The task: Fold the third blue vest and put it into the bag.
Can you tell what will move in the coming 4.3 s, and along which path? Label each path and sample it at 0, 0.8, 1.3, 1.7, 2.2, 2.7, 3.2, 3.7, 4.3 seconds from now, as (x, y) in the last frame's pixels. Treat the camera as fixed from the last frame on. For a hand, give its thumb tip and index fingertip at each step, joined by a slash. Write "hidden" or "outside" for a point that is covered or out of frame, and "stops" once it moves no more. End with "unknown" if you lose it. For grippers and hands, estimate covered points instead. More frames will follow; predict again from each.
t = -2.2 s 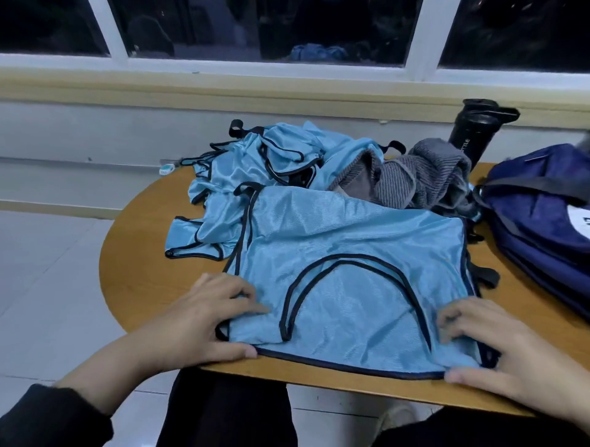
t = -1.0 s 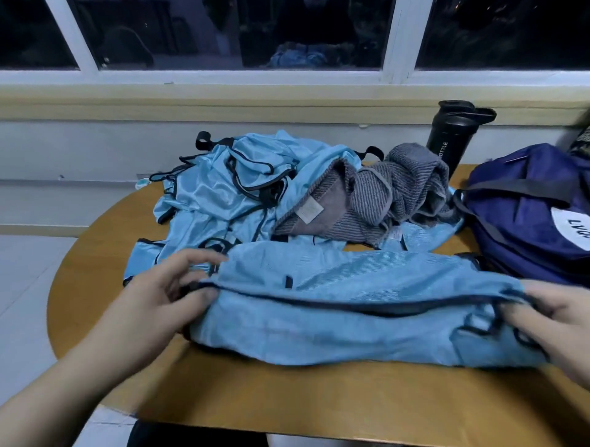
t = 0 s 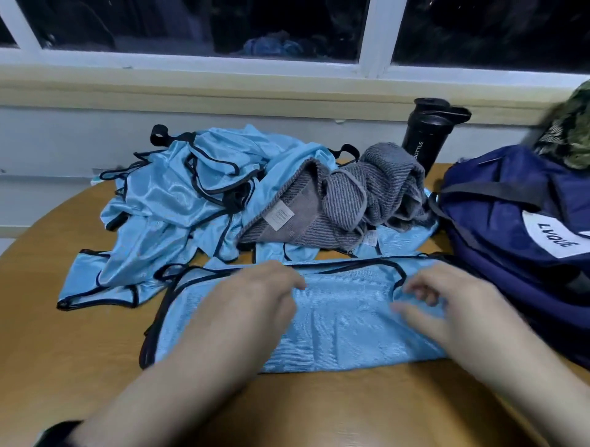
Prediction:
light blue vest with black trim: (323, 315) (344, 315) (338, 311) (345, 313) (342, 318) (342, 318) (342, 318) (342, 318) (324, 331)
left hand: (284, 291)/(299, 288) (341, 323)/(332, 282) (381, 319)/(370, 276) (381, 322)/(371, 280) (380, 324)/(371, 281) (379, 330)/(373, 283) (312, 312)/(308, 265) (239, 293)/(247, 263) (191, 292)/(195, 267)
right hand: (390, 311)/(403, 299) (444, 284)/(479, 297) (486, 300)/(481, 308) (491, 280)/(467, 279) (521, 324)/(488, 293) (386, 291)/(401, 258) (389, 297)/(404, 258) (284, 334)/(291, 283) (172, 386)/(197, 342)

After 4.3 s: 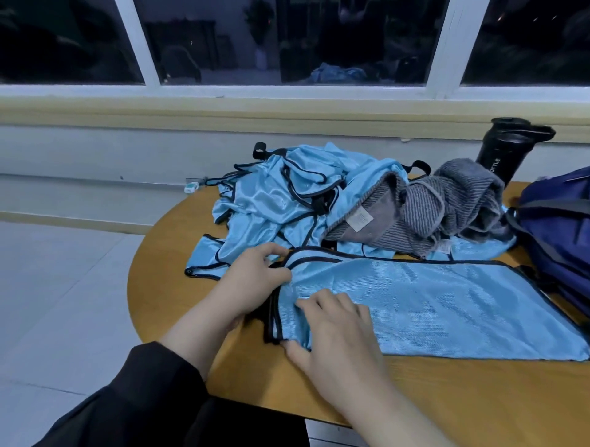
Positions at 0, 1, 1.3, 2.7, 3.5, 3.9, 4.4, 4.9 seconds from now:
light blue vest with black trim: (415, 309) (464, 305) (486, 312) (434, 337) (446, 341) (446, 341) (440, 329) (444, 319)
left hand: (290, 274)/(292, 255) (450, 263)/(436, 258) (503, 271)/(492, 257) (399, 251)/(397, 256) (422, 315)/(424, 282) (415, 353)/(413, 324) (406, 386)/(415, 353) (405, 290)/(394, 306)
right hand: (283, 340)/(294, 314) (490, 296)/(476, 299) (550, 313)/(554, 306) (466, 279)/(463, 283) (451, 322)/(433, 279) (500, 369)/(481, 350) (496, 366)/(486, 369) (485, 324)/(484, 338)

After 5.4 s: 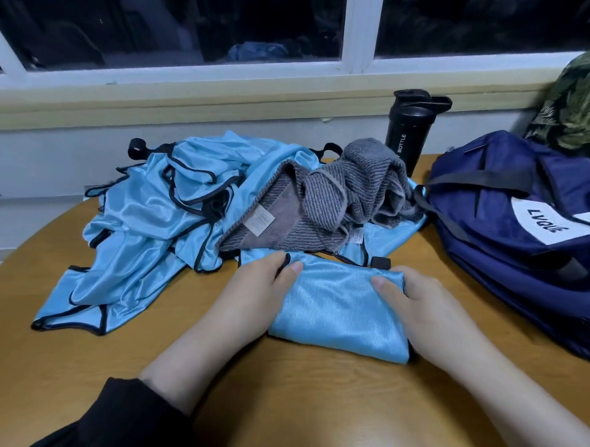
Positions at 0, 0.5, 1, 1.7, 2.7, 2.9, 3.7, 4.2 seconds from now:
light blue vest with black trim: (339, 309) (332, 313) (339, 325) (348, 327) outside outside (555, 216) (566, 243)
left hand: (300, 259)/(276, 282) (296, 282)/(313, 282) (324, 301)/(321, 286) (332, 280)/(333, 235) outside outside (588, 241)/outside (584, 241)/outside
right hand: (374, 274)/(385, 297) (363, 308)/(350, 304) (340, 320)/(333, 265) (345, 326)/(352, 270) outside outside (531, 228)/(561, 234) (524, 225)/(539, 202)

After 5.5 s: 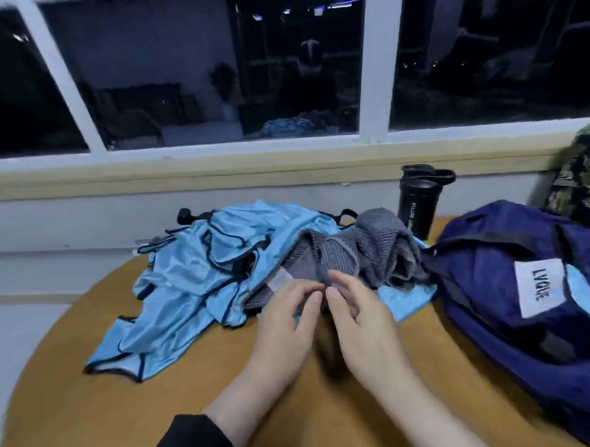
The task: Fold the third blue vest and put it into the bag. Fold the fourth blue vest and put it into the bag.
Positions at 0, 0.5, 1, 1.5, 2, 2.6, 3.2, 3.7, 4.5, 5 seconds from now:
light blue vest with black trim: (254, 238) (254, 238) (254, 238) hidden hidden (290, 285) (295, 304) (315, 286) (264, 231) (303, 265)
left hand: (319, 292)/(328, 290) (204, 281)/(207, 279) (191, 266)/(186, 271) unknown
right hand: (329, 289)/(323, 271) (235, 310)/(233, 305) (208, 245)/(218, 218) unknown

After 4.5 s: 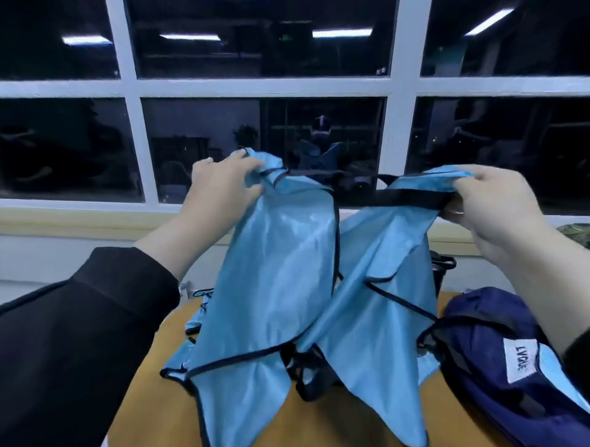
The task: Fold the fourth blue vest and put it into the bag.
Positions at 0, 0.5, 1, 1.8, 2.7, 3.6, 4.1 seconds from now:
light blue vest with black trim: (318, 295) (344, 322) (346, 302) (346, 297) (330, 288) (312, 290) (295, 320)
left hand: (263, 187)/(261, 164) (301, 187)/(295, 215) (314, 187)/(299, 212) (291, 191)/(302, 198) (252, 151)/(263, 157) (258, 152)/(275, 153) (223, 156)/(233, 154)
right hand: (456, 188)/(431, 176) (372, 250)/(387, 232) (379, 251)/(369, 262) (386, 250)/(387, 228) (357, 267)/(351, 283) (346, 307)/(352, 287) (348, 318)/(354, 347)

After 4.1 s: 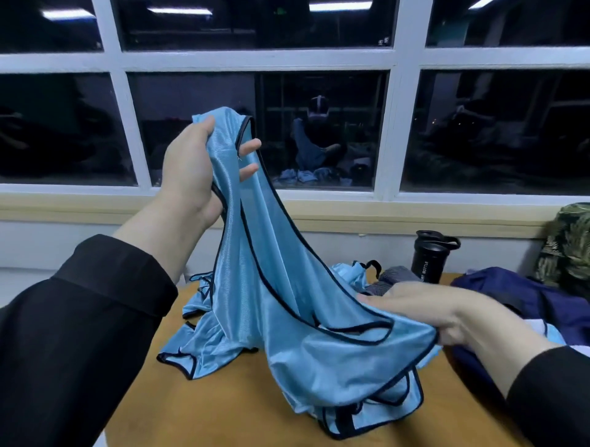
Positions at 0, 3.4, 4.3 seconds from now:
light blue vest with black trim: (295, 304) (336, 376) (332, 382)
left hand: (213, 124)/(225, 122) (240, 395)/(233, 427) (331, 440)/(325, 395)
right hand: (352, 301)/(358, 331) (446, 431)/(439, 439) outside/(391, 423)

